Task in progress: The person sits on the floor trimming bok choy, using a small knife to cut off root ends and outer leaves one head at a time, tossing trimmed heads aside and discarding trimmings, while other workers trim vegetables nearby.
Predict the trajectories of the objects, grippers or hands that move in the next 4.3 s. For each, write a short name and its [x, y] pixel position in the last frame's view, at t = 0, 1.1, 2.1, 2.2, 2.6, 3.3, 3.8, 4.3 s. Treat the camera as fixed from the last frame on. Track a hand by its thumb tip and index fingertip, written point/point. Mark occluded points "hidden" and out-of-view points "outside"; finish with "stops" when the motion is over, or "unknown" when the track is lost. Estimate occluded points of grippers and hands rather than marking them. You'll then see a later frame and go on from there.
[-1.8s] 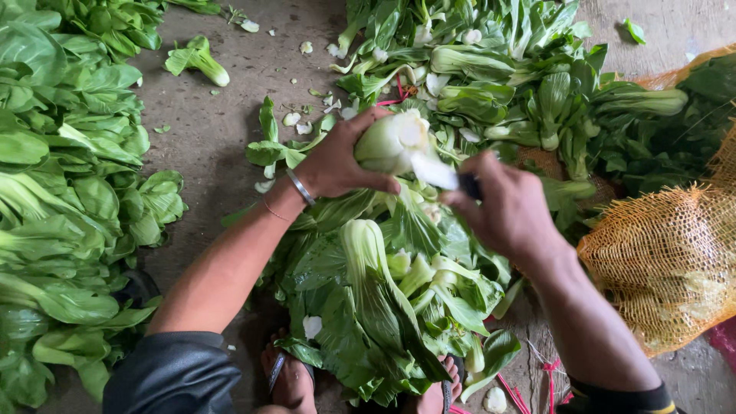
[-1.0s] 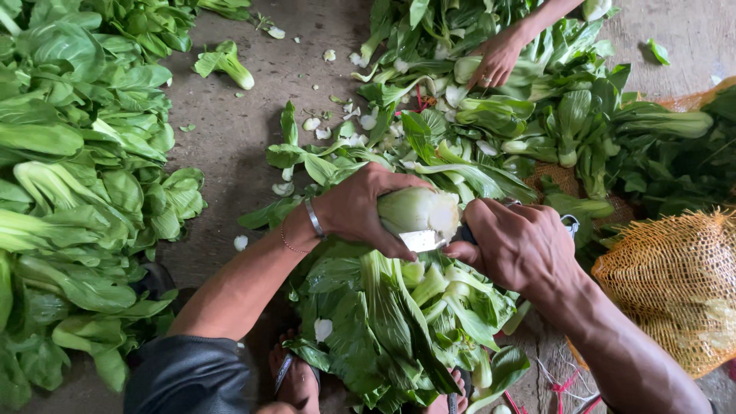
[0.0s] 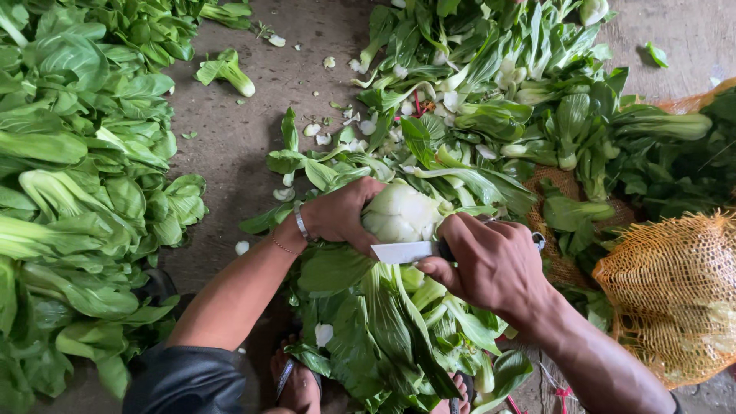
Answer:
small black-handled knife: [428, 250] [475, 213] [484, 232] [488, 233] [474, 214] [422, 265] [502, 228] [507, 192]
bok choy head with thick pale base: [400, 219] [399, 267] [318, 189] [250, 181] hidden hidden hidden hidden
bok choy head with long dark leaves: [391, 313] [391, 313] [391, 313] [391, 313] [391, 313] [395, 270] [429, 195] [404, 201]
left hand: [383, 260]/[405, 222] [372, 310]/[413, 265] [317, 183]/[326, 148] [228, 144]/[228, 133] outside [382, 267]/[358, 244] [435, 235]/[398, 156] [436, 236]/[422, 155]
right hand: [421, 268]/[461, 250] [471, 221]/[489, 224] [461, 234]/[463, 207] [462, 238]/[464, 215] [450, 227]/[450, 205] [401, 280]/[416, 229] [482, 241]/[502, 208] [470, 207]/[473, 202]

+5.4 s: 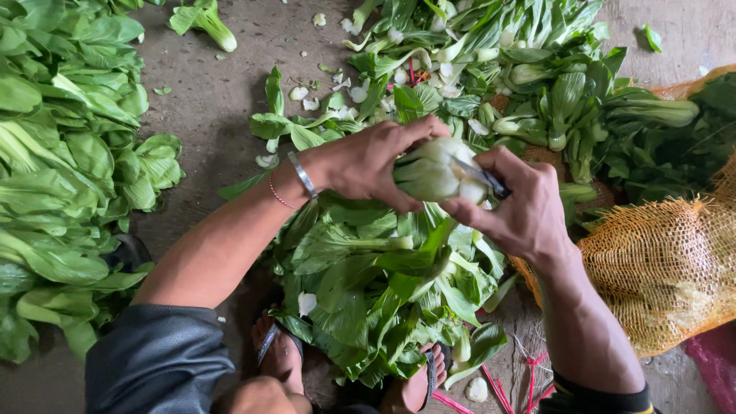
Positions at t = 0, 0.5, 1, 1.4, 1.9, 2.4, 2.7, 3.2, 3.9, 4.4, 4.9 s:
small black-handled knife: [488, 179] [480, 203] [424, 202] [420, 228] [431, 219] [473, 183] [438, 220] [472, 187] [508, 166] [493, 180] [482, 184]
bok choy head with long dark leaves: [432, 173] [385, 161] [402, 174] [403, 199] [400, 209] [384, 209] [400, 217] [383, 172] [436, 201] [317, 202] [267, 215]
left hand: [426, 214]/[446, 148] [372, 202]/[414, 137] [409, 220]/[420, 150] [412, 234]/[415, 170] [411, 250]/[412, 181] [391, 249]/[406, 180] [401, 252]/[410, 185] [403, 208]/[387, 141] [409, 253]/[406, 188] [313, 215]/[335, 204] [251, 221]/[297, 205]
right hand: [449, 199]/[478, 172] [452, 243]/[466, 200] [418, 213]/[453, 194] [415, 241]/[457, 222] [424, 232]/[465, 216] [475, 184]/[500, 195] [422, 256]/[420, 186] [416, 213]/[462, 172] [479, 172]/[468, 171] [480, 187]/[465, 183] [469, 193]/[456, 190]

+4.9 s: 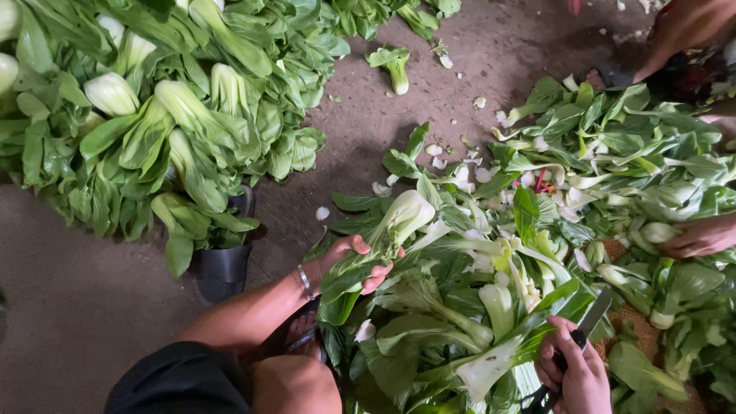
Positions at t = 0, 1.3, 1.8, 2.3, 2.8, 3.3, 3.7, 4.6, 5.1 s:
small black-handled knife: [582, 329] [521, 291] [526, 295] [667, 399] [656, 405] [617, 403] outside [699, 323] [651, 326]
bok choy head with long dark leaves: [377, 248] [446, 303] [433, 309] [436, 288] [444, 295] [444, 295] [444, 295] hidden hidden
bok choy head with green stalks: [646, 375] [646, 375] [646, 375] [651, 379] [656, 384] [650, 360] [649, 400] [571, 250] [588, 277]
left hand: [365, 247]/[404, 253] [424, 322]/[432, 334] [416, 301]/[428, 343] [427, 307]/[427, 304] [408, 303]/[411, 261] [435, 289]/[443, 257] [580, 258]/[564, 258] [605, 255]/[597, 221] [591, 317]/[614, 241]
right hand: [564, 330]/[549, 319] [478, 302]/[494, 272] [492, 304]/[489, 288] [633, 375]/[635, 367] [644, 391]/[652, 401] [665, 375]/[641, 375] outside/[644, 379] [660, 308]/[641, 292] [594, 310]/[615, 285]

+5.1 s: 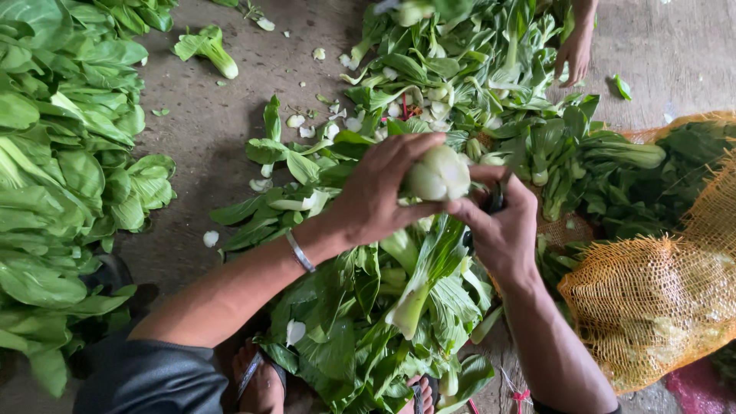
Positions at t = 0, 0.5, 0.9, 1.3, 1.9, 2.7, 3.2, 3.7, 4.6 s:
small black-handled knife: [497, 193] [459, 230] [430, 236] [428, 245] [500, 202] [525, 218] hidden hidden hidden
bok choy head with green stalks: [435, 177] [414, 194] [418, 207] [417, 223] [409, 242] [456, 221] [310, 213] hidden hidden
left hand: [450, 212]/[435, 134] [430, 219]/[406, 156] [423, 222]/[408, 177] [428, 236]/[408, 192] [427, 253]/[406, 213] [421, 255]/[416, 186] [318, 213]/[330, 213] outside unknown
right hand: [450, 203]/[462, 172] [428, 248]/[459, 219] [424, 247]/[456, 236] [420, 256]/[454, 247] [506, 215]/[512, 197] [508, 217]/[496, 213] unknown

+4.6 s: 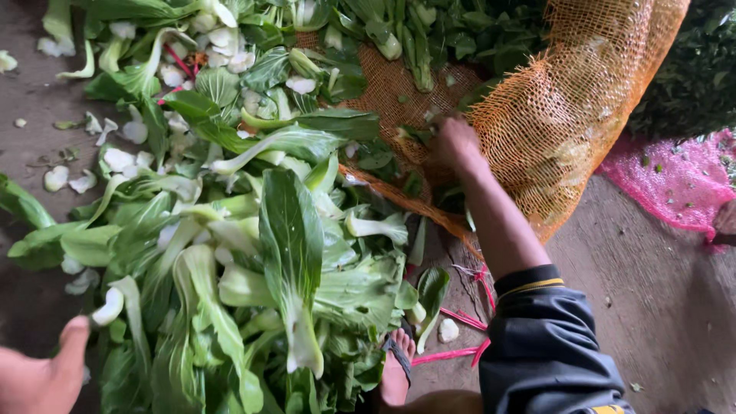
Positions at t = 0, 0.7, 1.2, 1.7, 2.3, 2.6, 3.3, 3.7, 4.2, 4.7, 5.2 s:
small black-handled knife: hidden [656, 158] [522, 222] [476, 204] [388, 170] [312, 236] [286, 178] [226, 223] [236, 232] [257, 268] [206, 184]
large leafy bok choy head: hidden hidden hidden hidden [299, 176] [186, 280] [217, 240] [170, 283] [151, 263] [18, 269] [108, 249]
orange mesh sack: [563, 121] [626, 164] outside stops
right hand: [424, 134]/[428, 116] [642, 183]/[652, 171] [505, 251]/[502, 212] [455, 199]/[479, 193] [364, 227]/[336, 177] [303, 285]/[270, 233] [253, 246]/[242, 187] [191, 290]/[190, 212] [173, 323]/[186, 190] [239, 343]/[208, 249] [126, 252]/[138, 155]

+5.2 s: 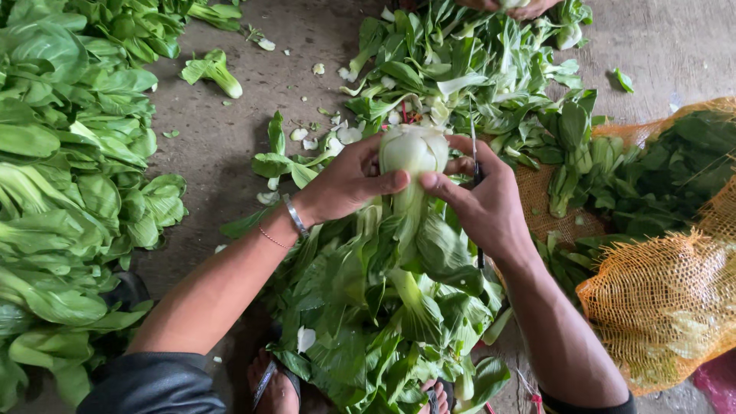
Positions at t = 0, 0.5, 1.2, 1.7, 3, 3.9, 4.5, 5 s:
small black-handled knife: [477, 170] [459, 165] [433, 195] [469, 189] [463, 165] [468, 214] [440, 219] [434, 240]
large leafy bok choy head: [412, 173] [406, 171] [398, 191] [352, 171] [359, 197] [403, 185] [416, 202] [416, 222]
left hand: [400, 186]/[418, 143] [415, 184]/[425, 146] [387, 234]/[405, 170] [345, 169]/[379, 132] [346, 152]/[393, 132] [427, 221]/[408, 152] [434, 242]/[421, 186] [427, 257]/[417, 192]
right hand: [420, 178]/[445, 142] [417, 174]/[431, 151] [420, 224]/[429, 193] [430, 204]/[433, 161] [416, 177]/[422, 150] [470, 229]/[484, 194] [442, 232]/[462, 209] [439, 254]/[467, 240]

